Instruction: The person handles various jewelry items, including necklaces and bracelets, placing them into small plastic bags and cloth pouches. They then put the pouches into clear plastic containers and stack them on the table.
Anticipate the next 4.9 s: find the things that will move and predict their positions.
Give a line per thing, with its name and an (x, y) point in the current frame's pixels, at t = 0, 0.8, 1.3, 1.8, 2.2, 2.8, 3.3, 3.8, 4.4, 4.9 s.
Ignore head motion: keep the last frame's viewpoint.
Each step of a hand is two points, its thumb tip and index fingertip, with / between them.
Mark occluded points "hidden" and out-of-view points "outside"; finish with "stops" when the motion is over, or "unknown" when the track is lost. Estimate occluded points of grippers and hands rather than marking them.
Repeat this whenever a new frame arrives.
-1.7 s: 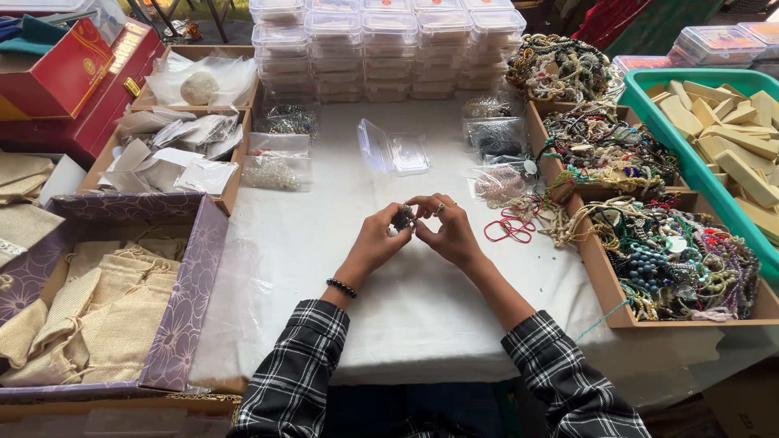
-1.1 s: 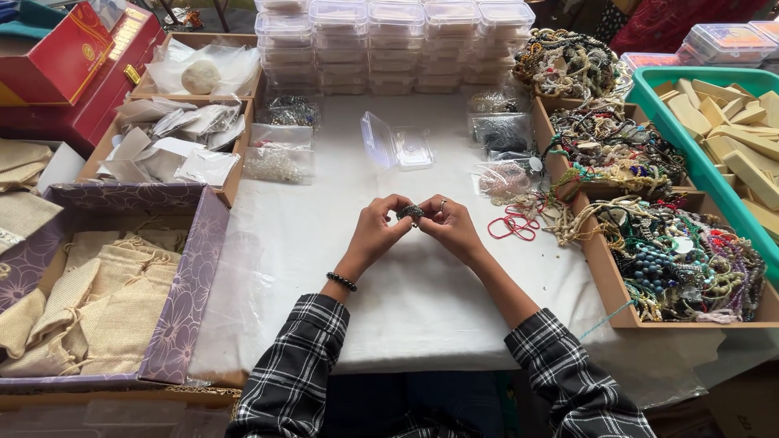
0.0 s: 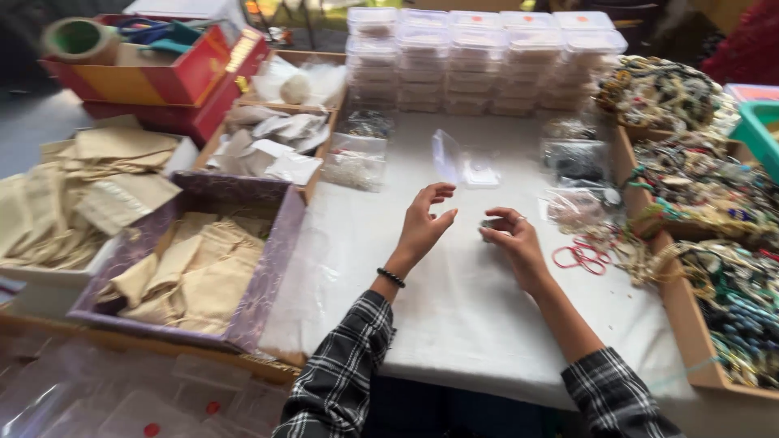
dark beaded jewelry piece: (491, 224) (487, 229) (487, 232) (488, 228) (511, 214) (497, 218) (506, 217) (512, 211) (500, 219) (492, 226)
beige drawstring cloth pouch: hidden hidden (208, 238) (203, 110) (490, 235) (478, 235) (418, 163) (449, 203) stops
left hand: (453, 206)/(449, 183) (208, 246)/(207, 217) (199, 233)/(198, 219) (195, 86)/(203, 87) (483, 227)/(491, 220) (468, 210)/(465, 210) (426, 183)/(422, 176) (462, 223)/(453, 218) (465, 221)/(453, 220) (449, 221)/(447, 216)
right hand: (482, 231)/(485, 212) (475, 233)/(477, 222) (474, 234)/(475, 224) (475, 233)/(477, 222) (501, 214)/(505, 205) (490, 220)/(492, 208) (502, 210)/(504, 202) (507, 211)/(510, 204) (504, 214)/(506, 206) (495, 220)/(495, 212)

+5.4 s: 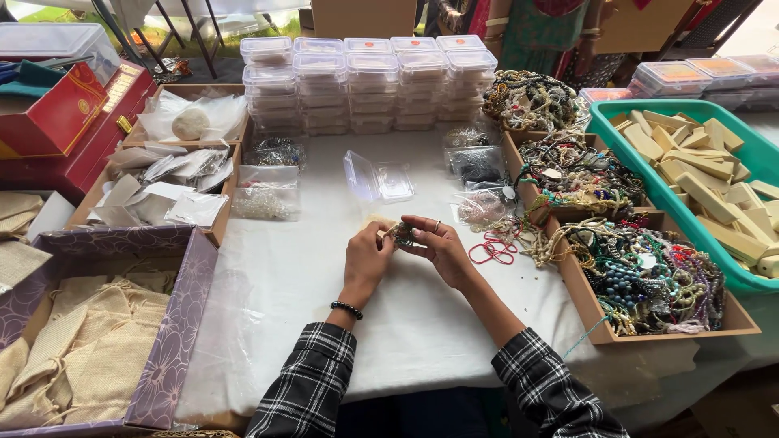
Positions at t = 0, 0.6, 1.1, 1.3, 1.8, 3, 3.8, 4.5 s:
dark beaded jewelry piece: (403, 234) (409, 250) (402, 240) hidden hidden hidden hidden hidden
beige drawstring cloth pouch: (382, 227) (381, 228) (376, 223) (374, 225) (374, 227) (404, 232) (388, 235) (402, 246)
left hand: (391, 238)/(390, 227) (398, 239)/(397, 233) (391, 235)/(389, 229) (394, 234)/(392, 229) (396, 236)/(394, 230) (404, 234)/(400, 220) (385, 218)/(392, 219) (409, 233)/(413, 229)
right hand: (416, 232)/(404, 219) (408, 248)/(405, 235) (404, 243)/(402, 231) (404, 238)/(400, 233) (403, 242)/(405, 230) (418, 227)/(410, 220) (417, 228)/(417, 218) (409, 240)/(403, 227)

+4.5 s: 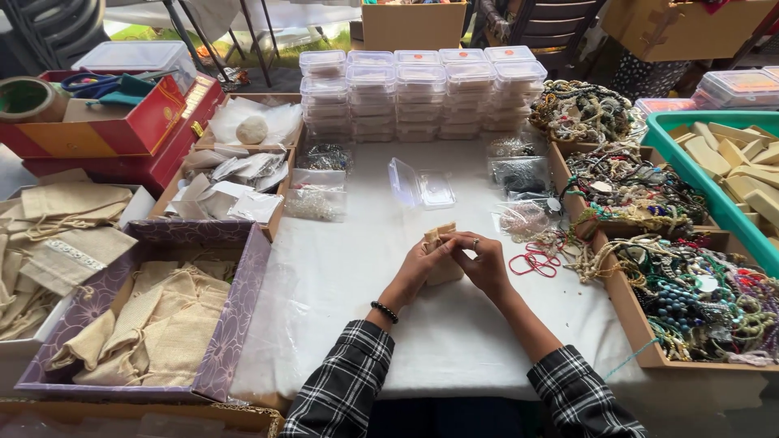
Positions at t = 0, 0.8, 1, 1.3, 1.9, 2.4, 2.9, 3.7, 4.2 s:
beige drawstring cloth pouch: (442, 254) (457, 247) (462, 246) (457, 240) (441, 243) (448, 249) (442, 251) (464, 233) (460, 224)
clear plastic container with hinged lid: (421, 186) (421, 186) (421, 186) (421, 186) (421, 186) (421, 186) (421, 186) (421, 186) (450, 243)
left hand: (450, 241)/(453, 238) (435, 238)/(436, 230) (430, 240)/(431, 235) (443, 244)/(451, 244) (442, 243)/(446, 244) (446, 252)/(433, 230) (424, 233)/(450, 245) (397, 209)/(406, 188) (453, 265)/(450, 259)
right hand: (449, 249)/(444, 235) (460, 239)/(461, 232) (463, 240)/(465, 234) (453, 243)/(454, 236) (452, 245)/(438, 231) (461, 242)/(454, 229) (455, 265)/(441, 251) (479, 233)/(474, 223) (470, 231)/(478, 221)

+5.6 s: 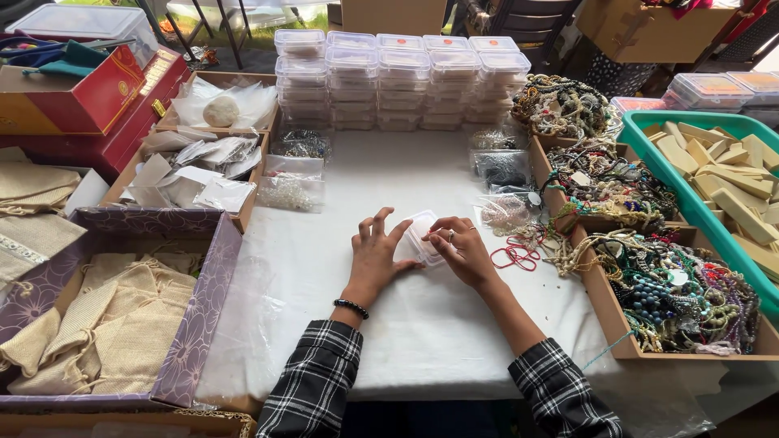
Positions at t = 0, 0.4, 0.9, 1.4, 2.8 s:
clear plastic container with hinged lid: (422, 238) (418, 236) (417, 243) (420, 244) (282, 61)
left hand: (419, 270)/(410, 223) (391, 242)/(395, 225) (399, 253)/(398, 234) (397, 254)/(397, 235) (270, 83)/(260, 67)
right hand: (435, 236)/(426, 240) (415, 263)/(428, 243) (426, 270)/(422, 251) (429, 270)/(422, 251) (409, 285)/(417, 232)

